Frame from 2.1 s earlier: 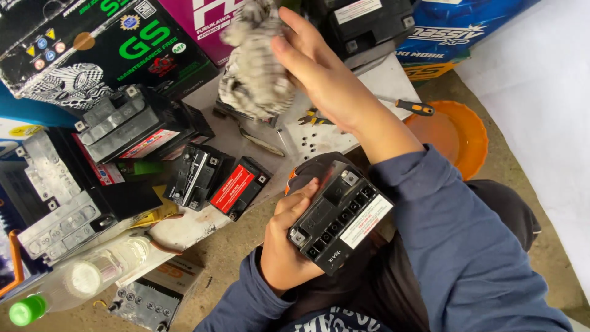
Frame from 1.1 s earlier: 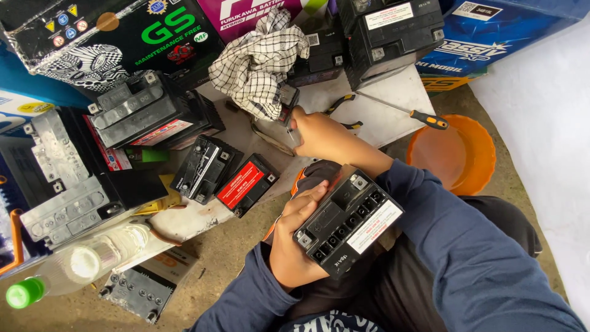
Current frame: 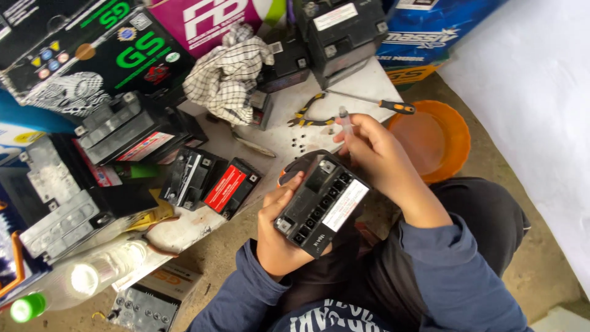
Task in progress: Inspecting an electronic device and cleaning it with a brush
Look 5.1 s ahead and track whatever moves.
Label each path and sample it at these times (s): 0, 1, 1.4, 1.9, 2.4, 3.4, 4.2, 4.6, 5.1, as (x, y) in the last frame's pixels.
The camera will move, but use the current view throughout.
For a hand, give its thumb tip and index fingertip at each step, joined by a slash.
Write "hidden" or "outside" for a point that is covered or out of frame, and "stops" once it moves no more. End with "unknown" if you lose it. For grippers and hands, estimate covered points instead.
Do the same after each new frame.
black motorcycle battery with open cell holes: (321, 205) (333, 214) (330, 216) (325, 212) (320, 208) (521, 242) (482, 192) (463, 165) (484, 168)
clear plastic syringe: (346, 124) (403, 170) (387, 181) (362, 119) (348, 114) stops
left hand: (333, 237)/(289, 193) (334, 233)/(302, 200) (327, 234)/(301, 203) (336, 246)/(294, 199) (327, 236)/(290, 193) (472, 268)/(506, 201) (505, 197)/(477, 156) (484, 137)/(446, 148) (478, 141)/(477, 157)
right hand: (347, 140)/(339, 129) (402, 187)/(401, 164) (395, 193)/(384, 171) (365, 131)/(366, 112) (355, 121)/(361, 91) (519, 285)/(580, 203) (514, 187)/(482, 172) (523, 145)/(475, 157) outside/(567, 130)

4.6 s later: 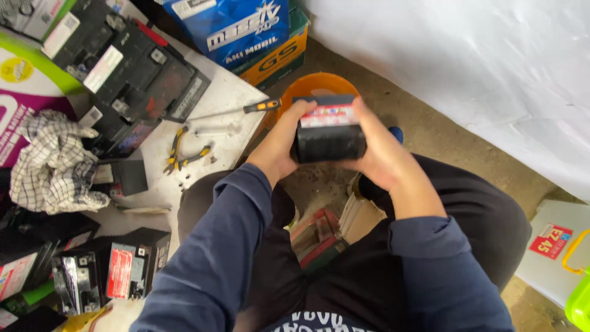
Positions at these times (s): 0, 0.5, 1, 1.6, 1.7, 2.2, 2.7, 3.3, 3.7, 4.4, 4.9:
black motorcycle battery with open cell holes: (328, 129) (341, 126) (336, 124) (332, 127) (332, 134) (326, 146) (379, 100) (347, 103) (370, 93) (340, 85) (338, 81)
left hand: (322, 96)/(318, 114) (314, 106)/(335, 115) (304, 103)/(330, 112) (302, 107)/(329, 115) (301, 103)/(327, 110) (289, 108)/(330, 123) (317, 106)/(351, 28) (306, 47)/(335, 62) (338, 66)/(349, 70) (291, 57)/(326, 65) (292, 59)/(325, 67)
right hand: (348, 91)/(346, 109) (427, 50)/(408, 36) (475, 58)/(485, 28) (417, 78)/(350, 63) (381, 131)/(337, 99) (320, 167)/(347, 118) (397, 110)/(417, 47) (365, 75)/(361, 69) (451, 27)/(371, 71) (407, 29)/(354, 63) (385, 38)/(343, 54)

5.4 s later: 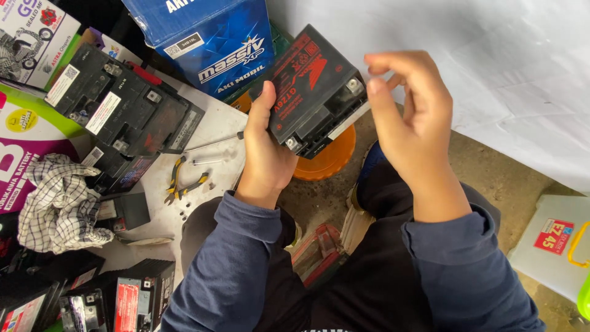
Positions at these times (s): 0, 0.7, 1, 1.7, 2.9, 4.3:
black motorcycle battery with open cell holes: (316, 92) (296, 88) (312, 98) (317, 107) (323, 108) (338, 101)
left hand: (262, 89)/(292, 82) (258, 104)/(260, 87) (255, 98)/(289, 84) (265, 103)/(302, 94) (295, 107)/(294, 97) (194, 46)/(243, 15)
right hand: (369, 82)/(369, 61) (352, 99)/(364, 88) (340, 120)/(352, 91) (342, 115)/(356, 81) (346, 82)/(325, 75) (326, 136)/(366, 50)

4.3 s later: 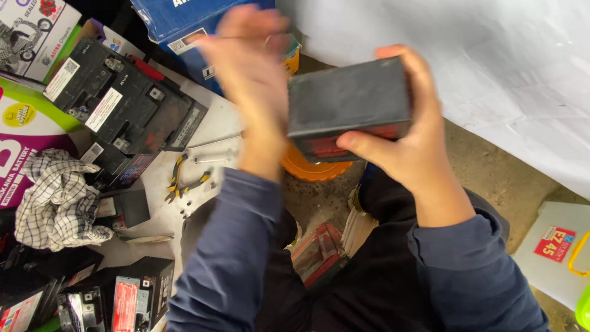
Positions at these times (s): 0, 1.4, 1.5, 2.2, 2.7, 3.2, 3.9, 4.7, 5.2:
black motorcycle battery with open cell holes: (350, 109) (338, 101) (352, 116) (363, 129) (369, 134) (368, 132) (367, 128) (377, 126) (367, 123)
left hand: (197, 46)/(250, 13) (287, 85)/(330, 81) (299, 97)/(345, 93) (304, 111)/(359, 107) (309, 112)/(363, 113) (313, 112)/(364, 114) (315, 111)/(365, 107) (359, 129)/(350, 89) (352, 138)/(341, 92)
right hand: (335, 145)/(384, 55) (500, 43)/(405, 6) (461, 61)/(373, 7) (456, 48)/(359, 39) (472, 62)/(362, 52) (464, 62)/(365, 53) (452, 56)/(367, 49) (450, 26)/(435, 18) (547, 19)/outside

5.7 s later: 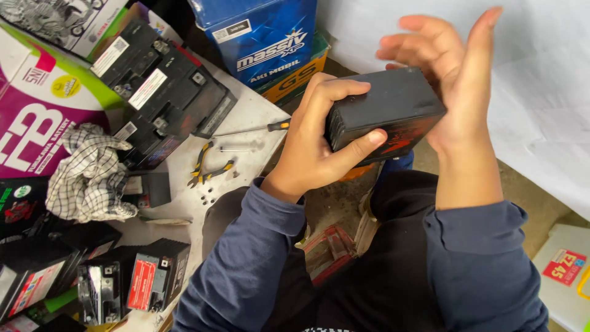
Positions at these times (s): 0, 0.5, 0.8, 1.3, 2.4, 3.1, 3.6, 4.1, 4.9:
black motorcycle battery with open cell holes: (383, 115) (357, 101) (370, 110) (375, 132) (367, 125) (273, 148) (170, 241) (146, 279) (186, 255)
left hand: (378, 136)/(363, 87) (350, 120)/(328, 75) (354, 122)/(337, 58) (235, 55)/(292, 6) (345, 132)/(325, 25) (279, 161)/(240, 122) (122, 265)/(161, 223) (119, 303)/(166, 241) (138, 272)/(162, 249)
right hand: (504, 26)/(403, 24) (450, 62)/(366, 24) (430, 80)/(400, 61) (414, 125)/(406, 93) (376, 123)/(386, 86) (268, 88)/(279, 17) (257, 144)/(256, 130) (219, 190)/(215, 182) (212, 186)/(213, 183)

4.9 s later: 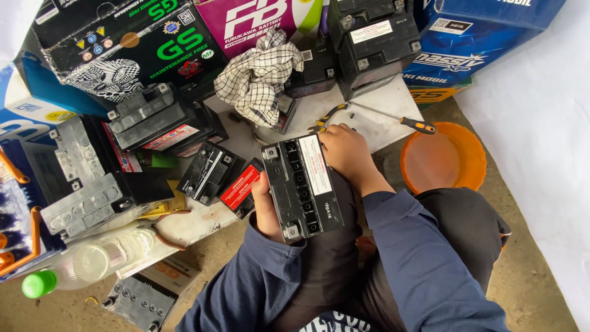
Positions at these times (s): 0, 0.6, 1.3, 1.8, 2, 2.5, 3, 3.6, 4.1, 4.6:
black motorcycle battery with open cell holes: (302, 187) (306, 195) (292, 186) (300, 202) (301, 207) (311, 212) (307, 214) (302, 211) (296, 191) (291, 193)
checkered cloth rag: (256, 78) (259, 80) (333, 216) (276, 47) (273, 62) (273, 68) stops
worn toothbrush: (259, 136) (259, 136) (259, 136) (259, 136) (259, 136) (259, 136) (237, 128) (273, 96) (313, 192) (298, 227)
left hand: (256, 174)/(284, 169) (266, 182)/(294, 169) (262, 181)/(302, 158) (261, 180)/(301, 163) (261, 187)/(296, 172) (266, 188)/(290, 182) (267, 183)/(288, 178) (259, 182)/(282, 179) (259, 184)/(285, 163) (253, 187)/(281, 176)
right hand: (323, 146)/(324, 144) (269, 97)/(250, 77) (327, 255)/(297, 223) (262, 59)/(256, 21) (234, 95)/(228, 53) (228, 132)/(237, 133) (251, 140)/(248, 140) (270, 135)/(272, 108) (335, 257)/(324, 213) (321, 304)/(313, 273)

